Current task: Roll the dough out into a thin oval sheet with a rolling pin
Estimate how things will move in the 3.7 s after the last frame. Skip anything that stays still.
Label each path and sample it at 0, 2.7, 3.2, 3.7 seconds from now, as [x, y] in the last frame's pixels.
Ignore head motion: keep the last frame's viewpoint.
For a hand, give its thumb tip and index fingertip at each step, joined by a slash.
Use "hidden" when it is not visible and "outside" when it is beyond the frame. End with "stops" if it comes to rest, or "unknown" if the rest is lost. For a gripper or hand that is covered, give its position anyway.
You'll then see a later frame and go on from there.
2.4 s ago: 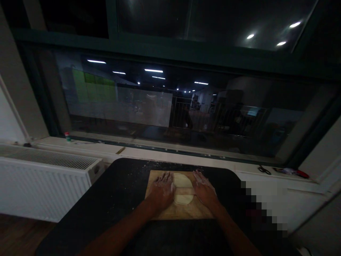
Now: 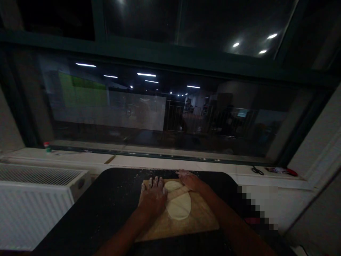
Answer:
wooden rolling pin: [176, 193] [176, 207] [174, 199] [174, 194]
flat oval of pale dough: [178, 201] [176, 214] [175, 211] [176, 208]
left hand: [163, 190]/[164, 182] [160, 210]/[163, 199] [161, 194]/[164, 187] [161, 188]/[162, 184]
right hand: [181, 177]/[177, 177] [191, 197]/[186, 194] [187, 191]/[183, 189] unknown

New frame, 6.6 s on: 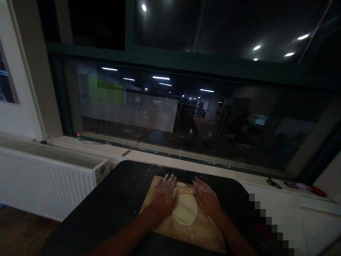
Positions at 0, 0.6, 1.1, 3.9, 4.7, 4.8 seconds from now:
wooden rolling pin: [185, 191] [183, 189] [182, 184] [185, 192] stops
left hand: [175, 190]/[178, 180] [174, 190]/[178, 182] [172, 179]/[174, 176] [176, 185]/[177, 180] [177, 192]/[180, 185] [175, 188]/[179, 183]

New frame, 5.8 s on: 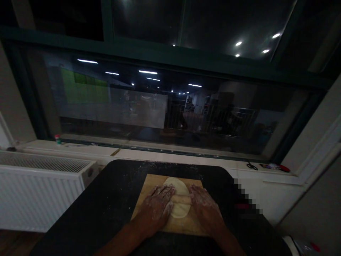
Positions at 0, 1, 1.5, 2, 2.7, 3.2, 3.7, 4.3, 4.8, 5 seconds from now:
wooden rolling pin: [181, 200] [182, 194] [181, 193] [177, 182] [186, 202] [180, 187] [179, 185] [179, 205] [180, 190] [178, 189]
flat oval of pale dough: [178, 198] [177, 190] stops
left hand: [170, 205]/[176, 191] [172, 205]/[174, 189] [173, 200]/[178, 187] [166, 179]/[167, 172] [171, 215]/[177, 197] [170, 187]/[171, 178] [167, 181]/[168, 171] [159, 211]/[169, 198] [169, 189]/[171, 179] [165, 182]/[165, 172]
right hand: [193, 198]/[188, 190] [195, 195]/[192, 185] [191, 185]/[185, 178] [180, 167]/[179, 167] [201, 212]/[194, 196] [188, 174]/[185, 173] [188, 176]/[186, 173] [194, 226]/[188, 206] [189, 181]/[186, 176] [188, 178]/[185, 171]

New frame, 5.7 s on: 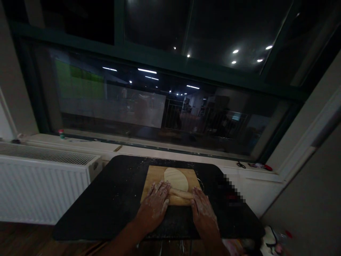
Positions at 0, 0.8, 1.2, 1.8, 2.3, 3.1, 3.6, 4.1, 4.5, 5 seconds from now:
wooden rolling pin: [181, 193] [179, 186] [181, 195] [175, 180] [182, 192] [178, 179] [181, 183] [173, 172] [180, 177] [177, 175]
left hand: [167, 200]/[171, 186] [168, 183]/[170, 172] [169, 208]/[173, 190] [164, 177]/[164, 170] [169, 202]/[174, 188] [168, 177]/[168, 169] [176, 194]/[176, 180] [163, 171]/[164, 167] [173, 181]/[174, 172] [172, 180]/[173, 172]
right hand: [192, 201]/[189, 189] [191, 181]/[189, 175] [194, 198]/[190, 188] unknown

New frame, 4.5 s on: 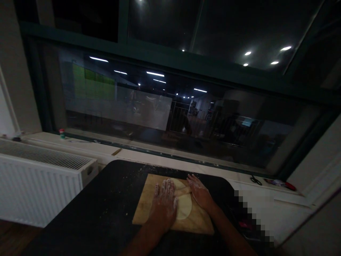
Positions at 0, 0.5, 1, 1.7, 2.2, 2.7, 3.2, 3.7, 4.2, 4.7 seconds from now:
wooden rolling pin: [182, 191] [180, 190] [176, 182] [179, 189] [174, 179] [184, 195] [182, 193] [182, 193] [181, 205] [181, 189]
left hand: [174, 197]/[176, 185] [172, 196]/[174, 185] [164, 184]/[166, 179] [173, 197]/[175, 184] [164, 177]/[165, 175] [174, 206]/[178, 193] [173, 182]/[175, 174] [172, 185]/[175, 176] [167, 205]/[174, 194] [173, 178]/[173, 169]
right hand: [191, 185]/[185, 179] [189, 183]/[186, 179] [180, 172]/[177, 171] [189, 184]/[185, 178] unknown

